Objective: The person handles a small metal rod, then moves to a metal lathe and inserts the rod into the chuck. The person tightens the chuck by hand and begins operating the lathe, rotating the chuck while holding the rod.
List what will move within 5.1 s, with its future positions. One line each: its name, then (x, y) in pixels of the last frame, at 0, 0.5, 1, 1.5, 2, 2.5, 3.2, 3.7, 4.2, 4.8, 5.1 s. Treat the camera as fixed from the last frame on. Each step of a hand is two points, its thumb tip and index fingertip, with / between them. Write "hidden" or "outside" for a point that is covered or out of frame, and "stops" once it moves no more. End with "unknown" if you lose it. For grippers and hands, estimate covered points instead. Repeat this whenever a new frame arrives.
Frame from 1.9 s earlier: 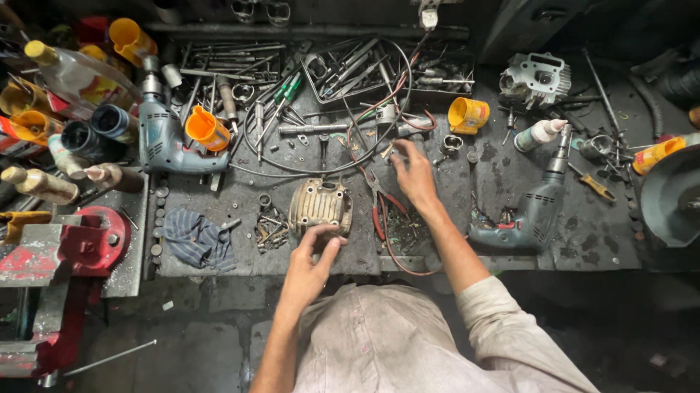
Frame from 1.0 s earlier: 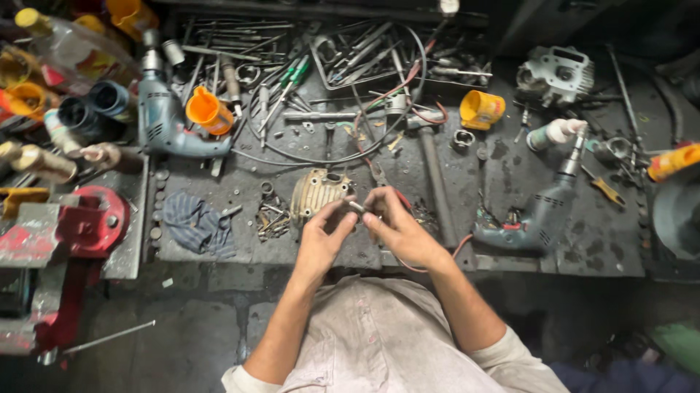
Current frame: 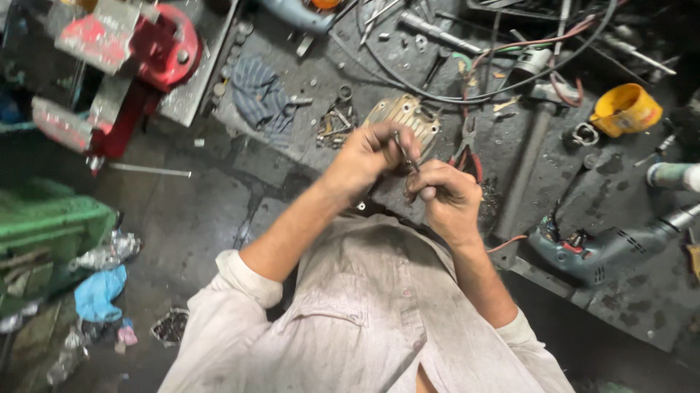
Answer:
thin metal rod (valve stem): (410, 164) (396, 180) (368, 195) (305, 229) (297, 225) (314, 224) (352, 212) (352, 196) (362, 184) stops
small metal sleeve (valve guide): (398, 143) (290, 115) hidden hidden hidden (302, 234) (307, 208) (311, 180) (335, 167) (338, 174) (347, 175)
left hand: (401, 146)/(410, 149) (295, 120)/(293, 118) (308, 251)/(302, 244) (304, 244)/(285, 242) (318, 233)/(300, 232) (319, 227)/(306, 226) (283, 235)/(275, 233) (312, 190)/(315, 182) (335, 170)/(341, 164) (348, 183)/(354, 173) (352, 184)/(356, 178)
right hand: (418, 183)/(416, 186) (413, 207)/(411, 208) (387, 211)/(384, 212) (323, 229)/(322, 232) (325, 228)/(313, 236) (331, 226)/(332, 233) (369, 212)/(375, 218) (374, 214)/(376, 221) (385, 198)/(384, 208) (379, 193)/(379, 205) (376, 194)/(369, 202)

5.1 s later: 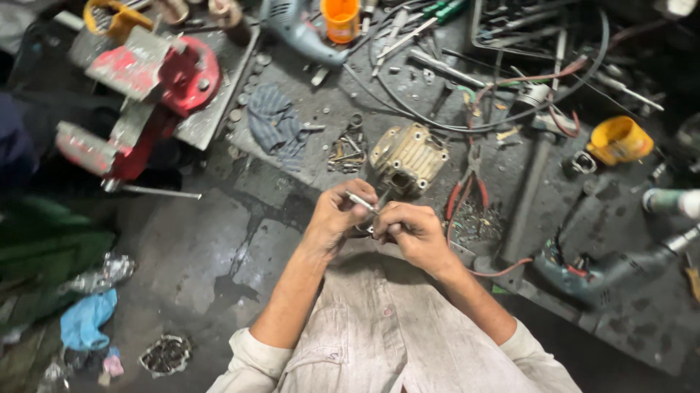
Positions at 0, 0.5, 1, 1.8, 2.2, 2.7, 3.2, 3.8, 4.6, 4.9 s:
thin metal rod (valve stem): (372, 210) (383, 214) (376, 212) (375, 207) (376, 206) (399, 198) (412, 201) (425, 205) (410, 272) (383, 305)
small metal sleeve (valve guide): (359, 201) (370, 201) (366, 199) (364, 196) (362, 187) (394, 186) hidden hidden (395, 268) (341, 292)
left hand: (365, 210)/(368, 204) (379, 210)/(383, 207) (373, 219)/(379, 204) (365, 216)/(369, 194) (360, 204)/(362, 182) (395, 192)/(403, 188) (372, 183)/(400, 168) (418, 172)/(430, 161) (389, 269)/(401, 265) (360, 318)/(372, 307)
right hand: (388, 220)/(381, 228) (401, 232)/(387, 232) (399, 235)/(383, 233) (394, 229)/(379, 227) (397, 229)/(382, 228) (405, 219)/(399, 215) (399, 204)/(422, 186) (422, 221)/(425, 213) (426, 279)/(422, 285) (400, 298)/(400, 303)

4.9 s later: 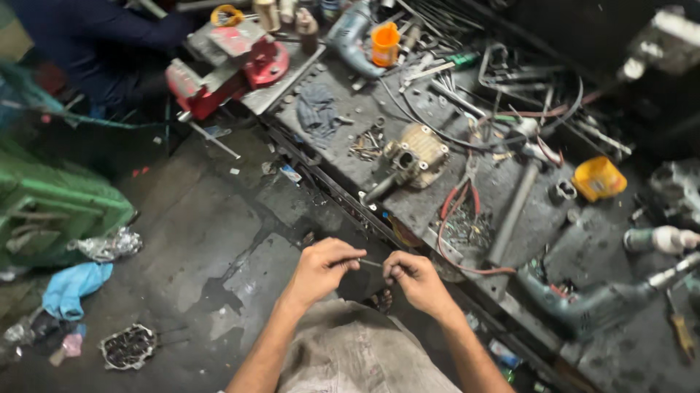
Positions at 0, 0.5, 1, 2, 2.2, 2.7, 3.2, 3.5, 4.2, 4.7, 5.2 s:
thin metal rod (valve stem): (372, 263) (273, 260) (132, 304) hidden hidden outside outside outside outside hidden hidden
small metal sleeve (valve guide): (339, 238) (255, 256) (124, 305) hidden hidden outside hidden hidden hidden hidden hidden
left hand: (350, 264)/(363, 251) (264, 258)/(250, 245) (125, 310)/(131, 296) outside outside outside outside outside outside outside unknown
right hand: (389, 269)/(388, 274) (291, 266)/(293, 271) (140, 306)/(141, 311) outside outside outside outside outside outside outside unknown

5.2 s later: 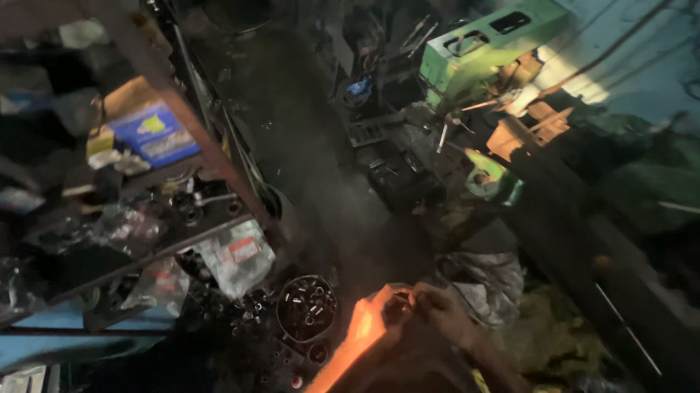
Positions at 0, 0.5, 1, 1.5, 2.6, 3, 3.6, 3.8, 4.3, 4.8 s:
thin metal rod (valve stem): hidden hidden hidden (341, 88) (239, 20) (234, 6) (207, 6) (188, 12) (132, 10) hidden
small metal sleeve (valve guide): hidden (368, 168) (375, 118) (327, 92) (224, 23) (221, 4) (202, 11) (186, 22) (121, 5) hidden
left hand: (408, 309)/(409, 289) (377, 165)/(369, 158) (377, 114)/(367, 110) (323, 90)/(325, 91) (220, 21)/(222, 25) (217, 2)/(218, 6) (205, 8)/(206, 9) (184, 17)/(185, 22) (120, 2)/(124, 4) outside
right hand: (419, 295)/(416, 307) (405, 183)/(406, 186) (390, 119)/(387, 121) (358, 88)/(351, 84) (243, 16)/(245, 18) (239, 1)/(243, 1) (214, 2)/outside (195, 6)/(192, 2) (143, 20)/(134, 13) (93, 5)/outside

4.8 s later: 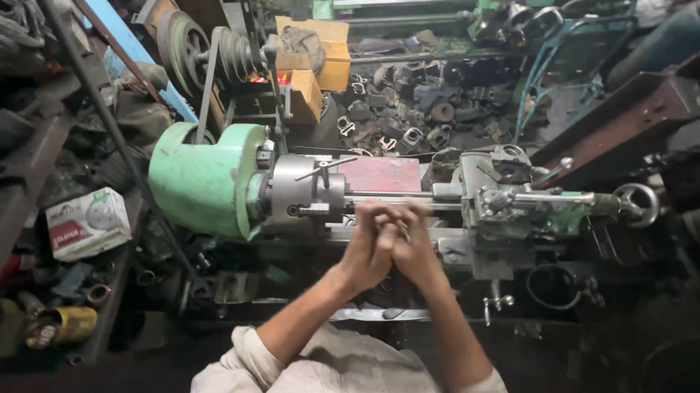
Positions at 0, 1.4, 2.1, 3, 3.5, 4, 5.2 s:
thin metal rod (valve stem): hidden hidden hidden (360, 234) (367, 235) (363, 215) (352, 204)
T-handle chuck key: (325, 168) (325, 168) (322, 174) (317, 212) (318, 216) (319, 204) (317, 205)
round steel lathe chuck: (304, 196) (304, 196) (297, 190) (295, 179) stops
left hand: (394, 227)/(396, 211) (409, 238)/(403, 222) (352, 177)/(355, 162) (343, 244)/(348, 237) (327, 240)/(323, 230) (358, 218)/(352, 193) (301, 195)/(286, 180)
right hand: (389, 236)/(394, 211) (405, 242)/(396, 252) (379, 241)/(376, 250) (366, 231)/(364, 235) (371, 235)/(369, 239) (373, 215)/(371, 207) (352, 206)/(352, 200)

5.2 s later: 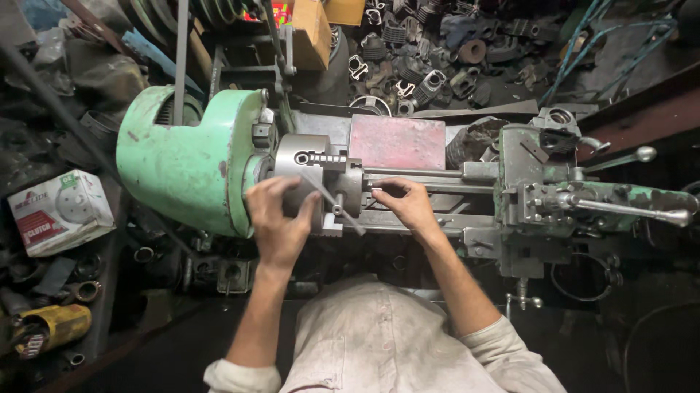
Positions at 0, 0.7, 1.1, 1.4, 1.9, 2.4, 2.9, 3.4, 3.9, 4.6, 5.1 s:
T-handle chuck key: (336, 207) (332, 209) (335, 207) (336, 196) (341, 197) (336, 202) (337, 199) (343, 195) (344, 213) (337, 234) (329, 249)
left hand: (316, 194)/(298, 178) (343, 242)/(346, 232) (318, 225)/(328, 216) (324, 207)/(331, 191) (344, 205)/(343, 185) (344, 189)/(336, 187) (344, 199)/(345, 174) (338, 205)/(348, 187) (329, 218)/(342, 208) (322, 242)/(339, 227) (260, 274)/(230, 259)
right hand: (374, 194)/(374, 186) (374, 193)/(374, 187) (375, 194)/(375, 186) (375, 197)/(375, 182) (374, 195)/(375, 185) (373, 194)/(374, 185) (373, 194)/(374, 186) (356, 191)/(353, 183) (394, 212)/(389, 204) (361, 203)/(382, 161) (324, 272)/(325, 250)

